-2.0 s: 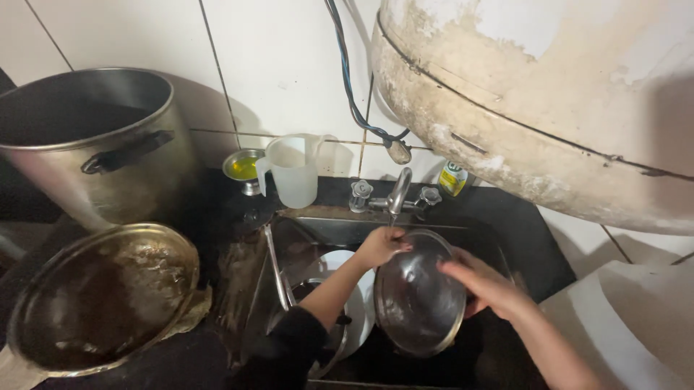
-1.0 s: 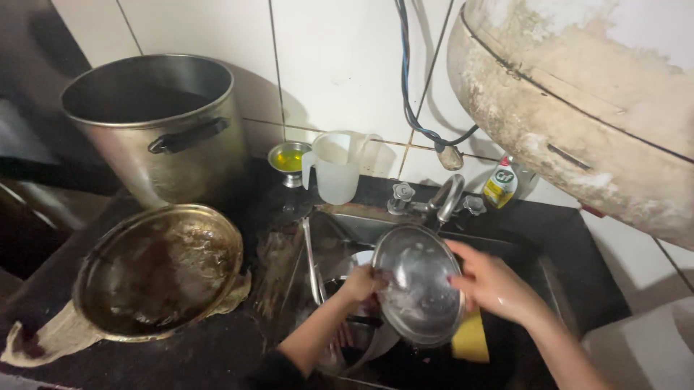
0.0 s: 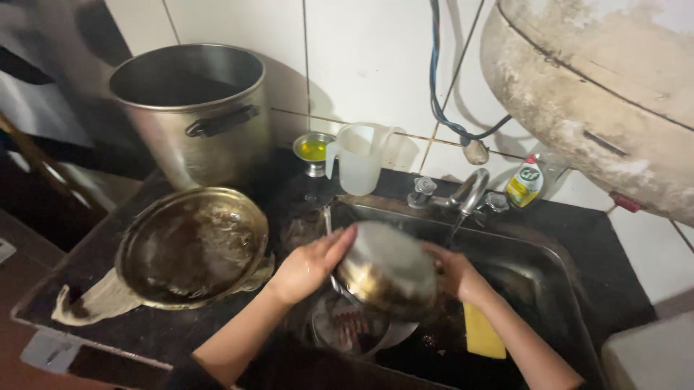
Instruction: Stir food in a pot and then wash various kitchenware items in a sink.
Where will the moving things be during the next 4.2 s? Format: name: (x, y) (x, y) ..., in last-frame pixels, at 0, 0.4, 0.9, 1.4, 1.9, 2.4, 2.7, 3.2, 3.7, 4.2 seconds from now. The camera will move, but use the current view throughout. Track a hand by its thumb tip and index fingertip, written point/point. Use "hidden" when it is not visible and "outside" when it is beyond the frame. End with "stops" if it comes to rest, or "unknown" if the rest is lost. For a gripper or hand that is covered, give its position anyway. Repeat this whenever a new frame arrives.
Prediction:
shiny steel bowl: (385, 271) (203, 202) (208, 243) (187, 248) stops
shallow steel bowl: (347, 325) (347, 325) (347, 325) (362, 305) (397, 242) (359, 282) (362, 261) (390, 260) (368, 264) (377, 269)
yellow sponge: (483, 331) (470, 320) (470, 321) (471, 313) (404, 245) (385, 249) (389, 234) (344, 227) (380, 251) (347, 280)
left hand: (335, 252)/(353, 228) (186, 255)/(172, 249) (191, 269)/(185, 282) (377, 268)/(378, 266) (365, 240)/(353, 249) (337, 260)/(331, 255) (334, 253)/(327, 243) (347, 252)/(351, 241) (336, 272)/(338, 241) (345, 262)/(345, 241)
right hand: (433, 251)/(422, 248) (460, 326)/(480, 288) (468, 332)/(469, 285) (464, 331)/(474, 281) (400, 258)/(409, 233) (396, 264)/(382, 265) (399, 250)/(385, 248) (348, 260)/(329, 255) (385, 281)/(386, 265) (346, 311)/(350, 269)

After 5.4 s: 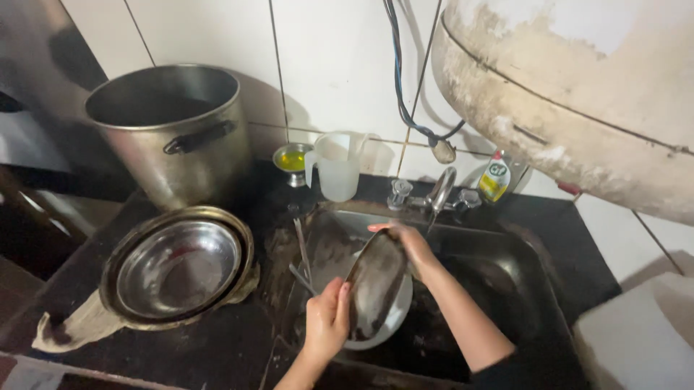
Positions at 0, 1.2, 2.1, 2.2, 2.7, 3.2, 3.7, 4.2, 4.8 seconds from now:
shallow steel bowl: (376, 284) (388, 266) (420, 248) (395, 242) (416, 277) (440, 293) (431, 292) (392, 254) (460, 292)
yellow sponge: hidden (395, 267) (462, 306) stops
left hand: (343, 289)/(348, 298) (361, 243)/(372, 260) (376, 238)/(384, 245) (347, 232)/(357, 236) (381, 277)/(384, 264) (439, 252)/(425, 251) (439, 248)/(425, 240) (360, 260)/(356, 259) (450, 256)/(433, 257)
right hand: (386, 229)/(371, 232) (400, 269)/(397, 245) (471, 256)/(463, 259) (447, 243)/(437, 253) (445, 241)/(435, 230) (468, 276)/(475, 257) (456, 272)/(465, 251) (418, 250)/(424, 247) (504, 281)/(516, 272)

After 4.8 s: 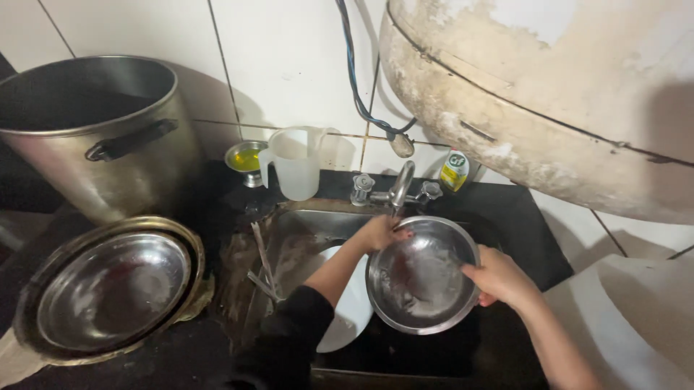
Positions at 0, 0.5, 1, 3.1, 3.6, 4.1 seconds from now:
shallow steel bowl: (423, 274) (359, 234) (321, 311) (126, 245) stops
yellow sponge: (403, 299) (403, 299) (405, 281) (252, 104) (248, 86) (339, 219)
left hand: (411, 240)/(395, 242) (317, 248)/(321, 228) (295, 285)/(303, 269) unknown
right hand: (460, 264)/(473, 253) (391, 249)/(395, 245) (418, 293)/(411, 260) (287, 108)/(285, 108) (306, 88)/(301, 80) (376, 216)/(367, 204)

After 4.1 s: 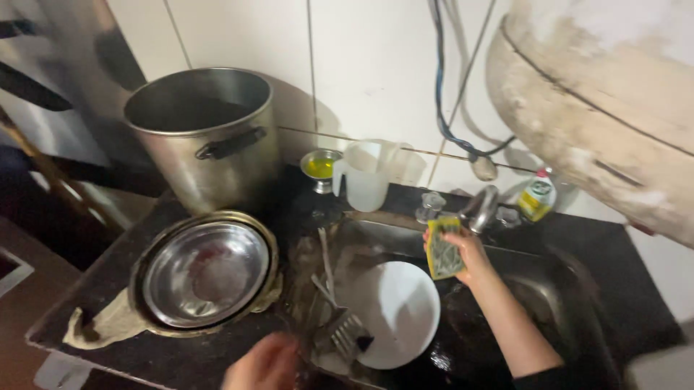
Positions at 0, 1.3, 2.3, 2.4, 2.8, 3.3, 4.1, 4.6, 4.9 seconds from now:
yellow sponge: (445, 247) (472, 286) (368, 264) (364, 231) (383, 272) (386, 237) hidden hidden hidden
white plate: (388, 314) (380, 319) (397, 267) (401, 275) (376, 249) (369, 247) (362, 226) (392, 220) (410, 255)
left hand: (290, 357)/(293, 349) (405, 302)/(412, 292) (343, 256)/(353, 265) (348, 264)/(356, 273) (327, 248)/(334, 254) (327, 244)/(333, 248) (305, 219)/(310, 227) (357, 254)/(365, 252) (354, 248)/(361, 249)
right hand: (445, 239)/(435, 225) (456, 277)/(451, 286) (367, 271)/(353, 261) (369, 240)/(369, 242) (383, 287)/(376, 280) (389, 252)/(387, 231) (409, 236)/(409, 226) (406, 269)/(405, 257) (470, 237)/(434, 236)

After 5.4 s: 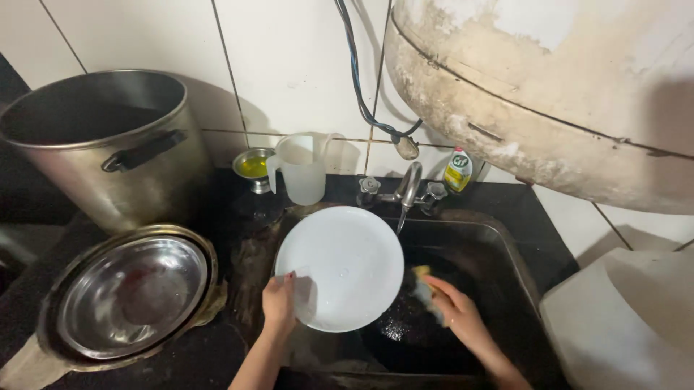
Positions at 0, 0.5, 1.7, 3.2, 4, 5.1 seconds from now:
yellow sponge: (427, 290) (446, 298) stops
white plate: (339, 269) (403, 300) (365, 278) (401, 261) (360, 276) (395, 252)
left hand: (289, 276)/(293, 280) (343, 278)/(350, 294) (396, 343)/(408, 307) (367, 262)/(366, 255) (395, 289)/(378, 258) (358, 275)/(361, 280)
right hand: (434, 300)/(425, 277) (464, 272)/(452, 267) (401, 259)/(395, 242) (440, 252)/(450, 243) (406, 259)/(401, 260) (434, 272)/(427, 268)

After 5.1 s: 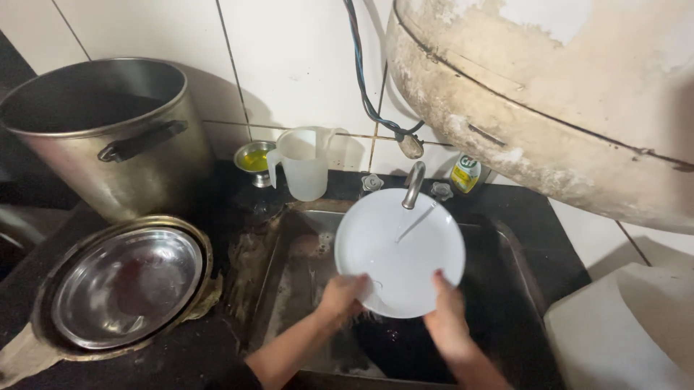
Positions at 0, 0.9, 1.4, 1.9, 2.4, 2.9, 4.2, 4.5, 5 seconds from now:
white plate: (399, 252) (363, 257) (416, 312) (409, 287) (350, 249) (370, 277) (355, 266) (371, 255) (408, 269)
left hand: (359, 273)/(362, 279) (317, 238)/(320, 243) (385, 259)/(381, 261) (372, 253)/(362, 259) (310, 259)/(314, 242) (393, 340)/(391, 280) (356, 313)/(371, 284) (395, 259)/(369, 229) (393, 325)/(397, 292)
right hand: (438, 275)/(431, 270) (406, 255)/(405, 261) (442, 273)/(443, 273) (456, 265)/(455, 267) (407, 230)/(385, 241) (408, 256)/(409, 242) (404, 234)/(398, 238) (422, 243)/(413, 249) (463, 248)/(453, 259)

